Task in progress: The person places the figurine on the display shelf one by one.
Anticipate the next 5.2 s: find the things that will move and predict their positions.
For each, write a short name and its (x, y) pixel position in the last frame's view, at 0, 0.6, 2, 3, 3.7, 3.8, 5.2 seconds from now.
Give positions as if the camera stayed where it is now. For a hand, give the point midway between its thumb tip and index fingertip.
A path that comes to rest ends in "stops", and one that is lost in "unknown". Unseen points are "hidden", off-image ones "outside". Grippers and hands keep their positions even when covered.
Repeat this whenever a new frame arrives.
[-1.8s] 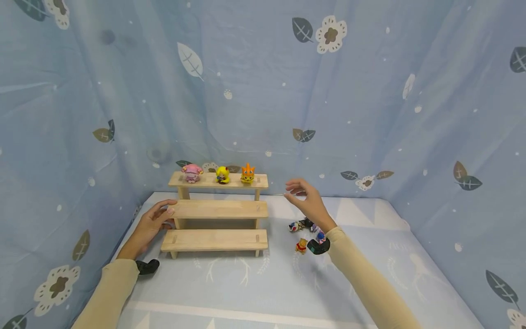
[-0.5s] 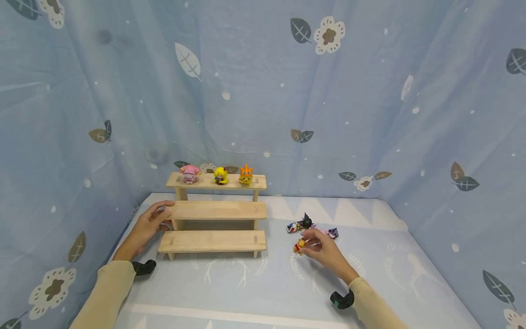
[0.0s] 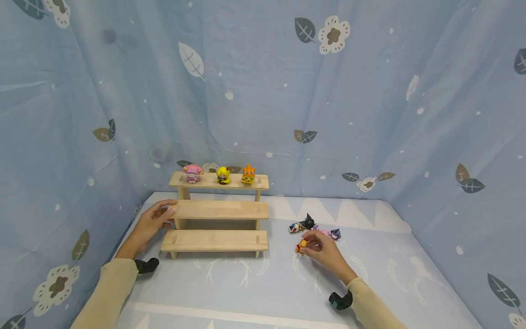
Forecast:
yellow bear figurine in red shirt: (302, 246) (301, 244) (286, 218) (258, 203) (237, 202) (231, 203) (191, 205)
right hand: (300, 245) (299, 244) (285, 217) (256, 202) (234, 200) (228, 202) (186, 205)

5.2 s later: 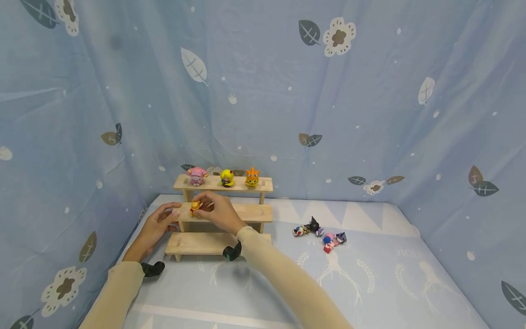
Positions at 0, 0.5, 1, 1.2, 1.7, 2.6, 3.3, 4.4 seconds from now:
right hand: (190, 207) (189, 208) (192, 207) (199, 204) (223, 207) (274, 209) (302, 219) (295, 236)

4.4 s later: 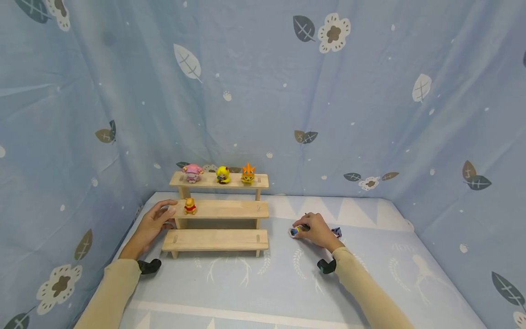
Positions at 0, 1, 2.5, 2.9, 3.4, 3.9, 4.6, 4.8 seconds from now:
crowned minion figurine: (296, 230) (291, 228) (290, 214) (288, 213) (284, 210) (274, 208) (258, 207) (254, 208)
right hand: (292, 232) (285, 227) (285, 211) (283, 209) (280, 208) (269, 206) (252, 205) (248, 205)

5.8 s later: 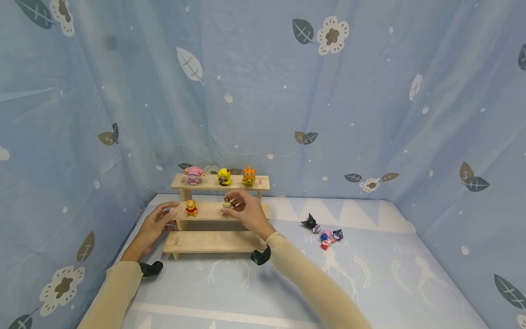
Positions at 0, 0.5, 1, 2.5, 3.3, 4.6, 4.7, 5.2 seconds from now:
right hand: (221, 203) (218, 205) (216, 205) (292, 210) (302, 219) (309, 216) (309, 218) (308, 221)

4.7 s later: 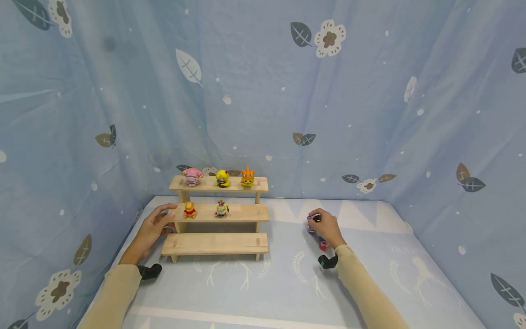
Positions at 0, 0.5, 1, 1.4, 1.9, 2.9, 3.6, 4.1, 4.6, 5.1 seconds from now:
purple figurine with black pointed ears: (314, 221) (312, 223) (309, 220) (306, 216) (302, 212) (291, 209) (279, 208) (269, 206) (257, 206) (249, 207)
right hand: (307, 219) (306, 222) (304, 220) (302, 216) (298, 212) (287, 209) (275, 208) (265, 206) (252, 206) (244, 207)

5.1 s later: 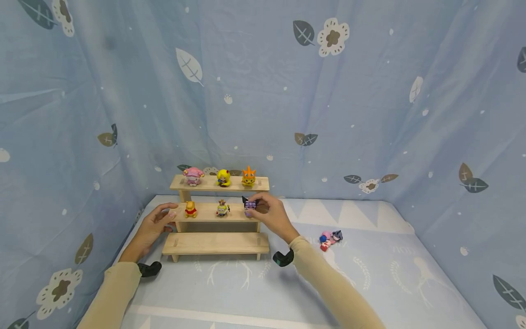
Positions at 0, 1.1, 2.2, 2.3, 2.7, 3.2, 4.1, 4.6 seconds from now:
right hand: (245, 207) (247, 207) (305, 219) (312, 222) (337, 231) (340, 239) (334, 237) (337, 230)

